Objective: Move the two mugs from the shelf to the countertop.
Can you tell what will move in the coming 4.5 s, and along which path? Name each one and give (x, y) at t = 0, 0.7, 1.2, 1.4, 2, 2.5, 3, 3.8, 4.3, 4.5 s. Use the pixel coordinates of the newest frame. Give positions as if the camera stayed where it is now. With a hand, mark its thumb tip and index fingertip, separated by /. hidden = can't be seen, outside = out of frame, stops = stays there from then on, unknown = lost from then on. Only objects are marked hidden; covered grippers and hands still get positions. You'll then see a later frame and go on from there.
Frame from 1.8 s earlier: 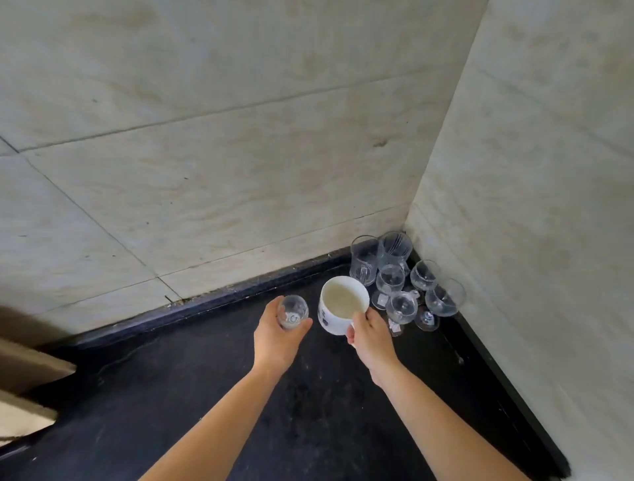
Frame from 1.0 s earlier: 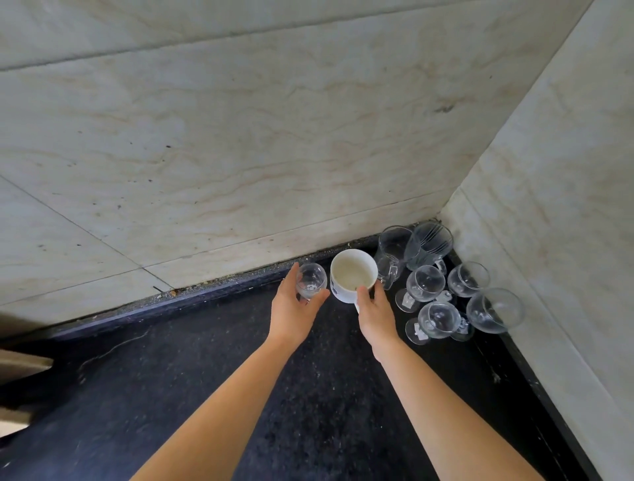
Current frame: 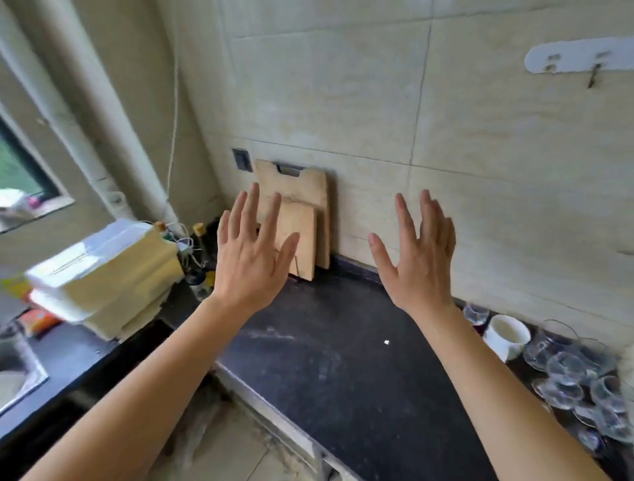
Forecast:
right hand: (375, 233)/(400, 197) outside unknown

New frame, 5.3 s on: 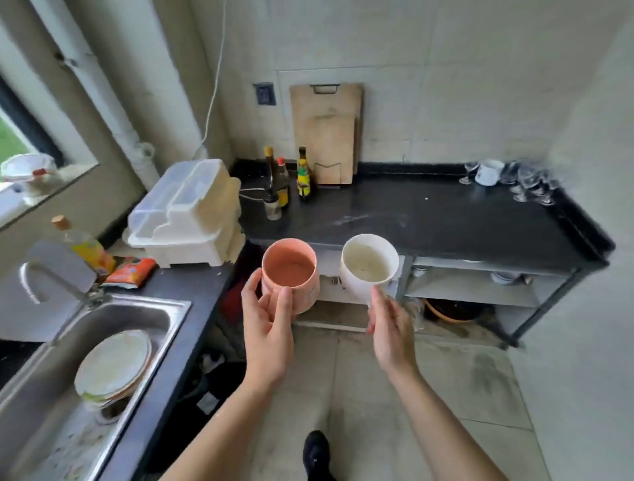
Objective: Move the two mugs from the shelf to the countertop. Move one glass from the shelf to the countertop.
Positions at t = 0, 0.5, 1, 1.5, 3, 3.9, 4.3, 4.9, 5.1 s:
pink mug: (291, 274) (422, 161) (483, 148) (482, 171) (478, 185) stops
wide white mug: (369, 266) (481, 172) (529, 156) (516, 169) (503, 189) stops
left hand: (287, 287)/(266, 268) (420, 164)/(408, 150) (487, 150)/(476, 139) (481, 162)/(469, 168) (470, 64)/(458, 51) (157, 251)/(36, 223) unknown
right hand: (375, 286)/(382, 320) (487, 185)/(481, 208) (532, 164)/(528, 181) (520, 177)/(519, 185) (505, 62)/(513, 49) (203, 185)/(173, 126) outside unknown

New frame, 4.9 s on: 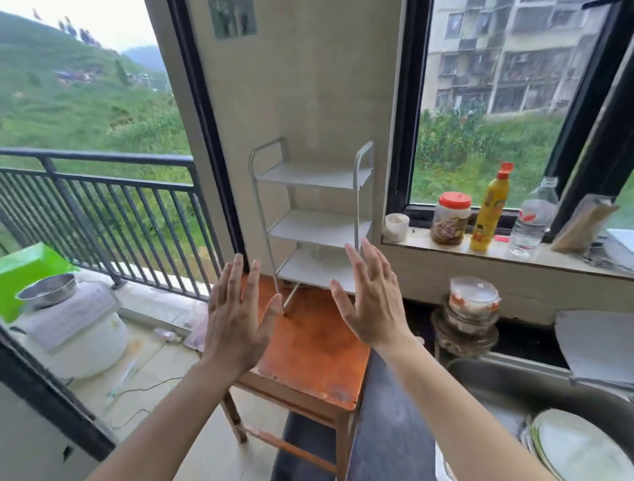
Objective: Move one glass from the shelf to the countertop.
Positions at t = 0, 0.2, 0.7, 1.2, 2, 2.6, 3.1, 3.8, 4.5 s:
clear patterned glass with handle: hidden (315, 255) (315, 255) (315, 255) (321, 283) (462, 402) hidden hidden hidden
left hand: (274, 295)/(253, 261) (263, 272)/(247, 246) (273, 272)/(265, 254) (281, 281)/(271, 258) (279, 279)/(279, 262) (392, 335)/(405, 309) unknown
right hand: (335, 281)/(350, 246) (312, 271)/(325, 244) (307, 273)/(323, 263) (307, 252)/(310, 261) (324, 291)/(317, 298) (449, 442)/(429, 451) unknown

